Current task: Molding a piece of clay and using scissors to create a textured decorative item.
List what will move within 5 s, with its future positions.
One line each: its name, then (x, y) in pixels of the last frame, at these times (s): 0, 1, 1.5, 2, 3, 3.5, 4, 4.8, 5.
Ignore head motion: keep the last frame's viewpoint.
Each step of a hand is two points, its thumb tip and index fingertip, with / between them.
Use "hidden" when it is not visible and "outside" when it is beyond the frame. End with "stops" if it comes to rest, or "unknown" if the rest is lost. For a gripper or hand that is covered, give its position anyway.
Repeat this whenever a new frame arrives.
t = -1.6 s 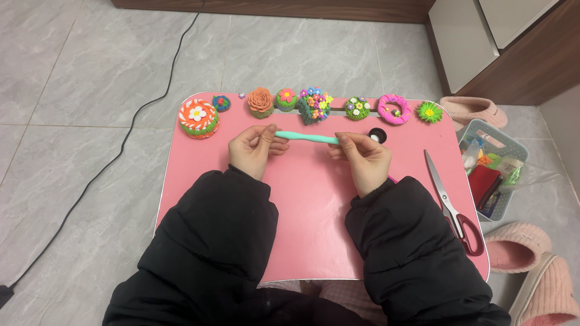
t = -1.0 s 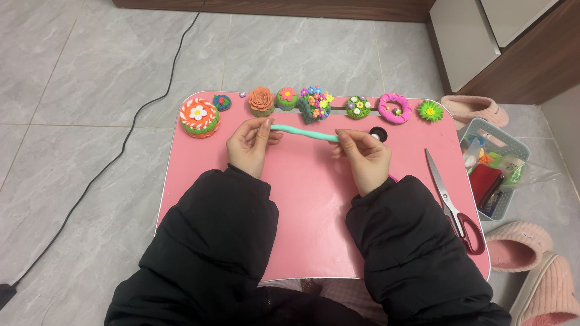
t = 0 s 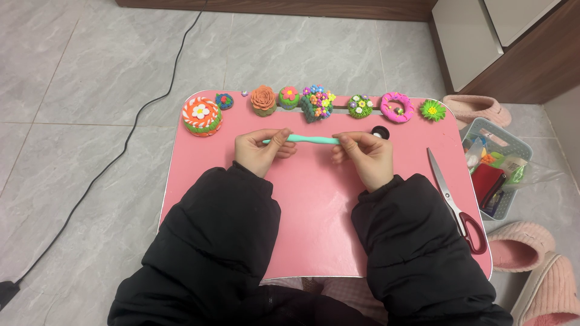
mint green clay: (308, 139) (320, 154) (314, 147) (313, 151) (309, 149) (308, 150) (309, 156) (311, 163) (311, 152)
left hand: (286, 132)/(288, 133) (304, 153)/(302, 151) (300, 144)/(298, 142) (293, 153)/(295, 145) (304, 168)/(297, 135) (308, 179)/(294, 138) (305, 181)/(302, 140) (309, 195)/(304, 153) (310, 184)/(304, 136)
right hand: (342, 136)/(337, 136) (333, 148)/(332, 147) (330, 151)/(331, 144) (331, 153)/(330, 148) (309, 165)/(321, 137) (315, 164)/(320, 140) (309, 168)/(313, 143) (316, 187)/(317, 160) (315, 164)/(317, 140)

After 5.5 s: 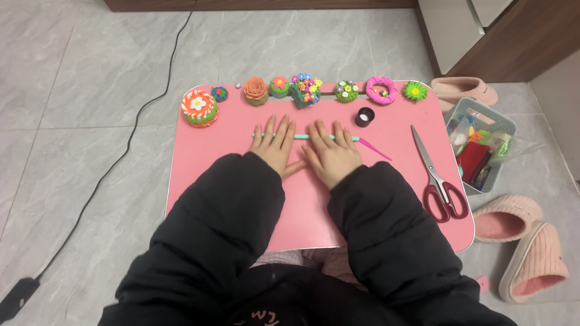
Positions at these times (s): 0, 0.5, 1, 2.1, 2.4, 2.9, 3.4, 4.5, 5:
mint green clay: (303, 137) (309, 147) (304, 141) (305, 141) (304, 139) (304, 135) (303, 135) (301, 140) (301, 147)
pink plastic clay knife: (375, 149) (398, 156) (396, 149) stops
left hand: (304, 165)/(293, 123) (289, 157)/(274, 125) (282, 153)/(275, 129) (270, 148)/(268, 143) (277, 149)/(270, 140) (279, 150)/(271, 139) (277, 153)/(273, 140) (260, 145)/(259, 140) (260, 145)/(258, 139)
right hand: (305, 150)/(312, 125) (364, 164)/(385, 144) (318, 158)/(333, 131) (316, 161)/(333, 135) (316, 153)/(331, 129) (315, 151)/(329, 128) (314, 153)/(326, 130) (311, 164)/(326, 136) (314, 162)/(327, 137)

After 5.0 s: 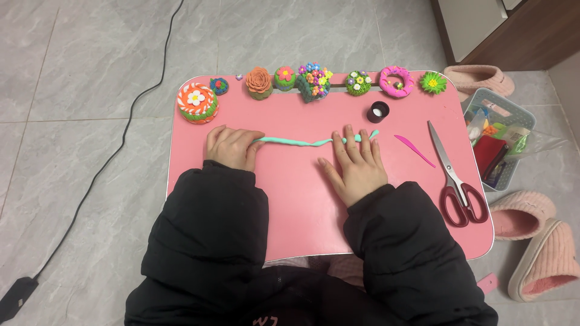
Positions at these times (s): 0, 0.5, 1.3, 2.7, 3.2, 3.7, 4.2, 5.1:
mint green clay: (306, 144) (303, 141) (297, 141) (290, 139) (290, 139) (292, 139) (291, 138) (307, 135)
left hand: (262, 142)/(260, 136) (261, 142)/(260, 137) (261, 143)/(260, 136) (260, 141)/(260, 134) (260, 143)/(260, 133) (261, 143)/(262, 134) (262, 144)/(262, 136) (281, 145)/(283, 136)
right hand: (322, 162)/(335, 133) (323, 162)/(336, 134) (324, 170)/(334, 140) (356, 161)/(358, 146) (384, 149)/(390, 143) (372, 156)/(376, 148) (317, 151)/(321, 141) (332, 130)/(330, 114)

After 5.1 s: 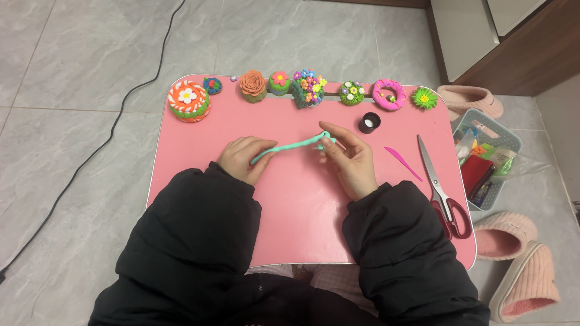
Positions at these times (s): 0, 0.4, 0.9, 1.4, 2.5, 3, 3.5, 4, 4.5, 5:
mint green clay: (299, 144) (304, 144) (306, 147) (303, 150) (300, 150) (301, 153) stops
left hand: (273, 152)/(275, 143) (282, 157)/(284, 149) (287, 156)/(290, 148) (280, 150)/(283, 144) (276, 144)/(276, 140) (277, 144)/(277, 139) (279, 145)/(278, 139) (279, 145)/(277, 137) (281, 146)/(279, 138) (284, 148)/(282, 137)
right hand: (324, 141)/(322, 125) (333, 138)/(333, 120) (327, 141)/(338, 119) (326, 141)/(324, 124) (318, 151)/(319, 138) (318, 150)/(315, 136) (310, 163)/(311, 144) (300, 170)/(306, 140) (306, 170)/(304, 144) (305, 167)/(302, 147)

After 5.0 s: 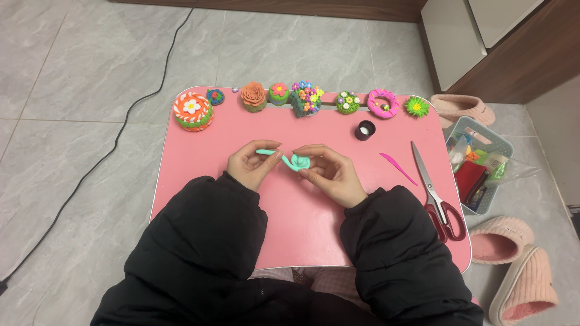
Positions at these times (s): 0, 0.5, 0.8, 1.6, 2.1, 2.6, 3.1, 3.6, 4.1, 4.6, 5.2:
mint green clay: (297, 163) (299, 158) (300, 157) (300, 158) (299, 151) (298, 158) (294, 165) (299, 160) (303, 163) (296, 161) (305, 167)
left hand: (280, 155)/(278, 144) (289, 151)/(278, 137) (294, 148)/(293, 140) (295, 152)/(299, 145) (302, 155)/(299, 140) (297, 156)/(291, 137) (301, 163)/(299, 164) (302, 155)/(309, 165) (298, 153)/(311, 160) (297, 155)/(301, 171) (290, 150)/(313, 170)
right hand: (300, 172)/(297, 153) (300, 169)/(301, 144) (303, 167)/(303, 143) (300, 168)/(303, 138) (298, 165)/(306, 140) (297, 173)/(303, 143) (287, 181)/(294, 150) (291, 175)/(293, 141) (307, 161)/(304, 145) (297, 170)/(307, 126) (303, 167)/(297, 159)

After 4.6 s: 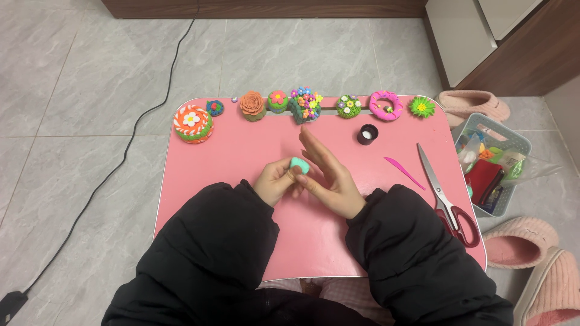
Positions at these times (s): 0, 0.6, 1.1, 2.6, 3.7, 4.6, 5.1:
mint green clay: (299, 166) (308, 173) (296, 168) (304, 179) (302, 174) (299, 171) (306, 170)
left hand: (300, 161)/(305, 176) (292, 156)/(318, 175) (297, 162)/(307, 181) (302, 169)/(304, 198) (296, 165)/(301, 190) (299, 168)/(300, 188) (301, 160)/(314, 169)
right hand: (299, 177)/(307, 132) (306, 173)/(299, 165) (303, 177)/(299, 138) (301, 184)/(291, 169) (301, 178)/(289, 162) (295, 179)/(287, 157) (309, 167)/(296, 151)

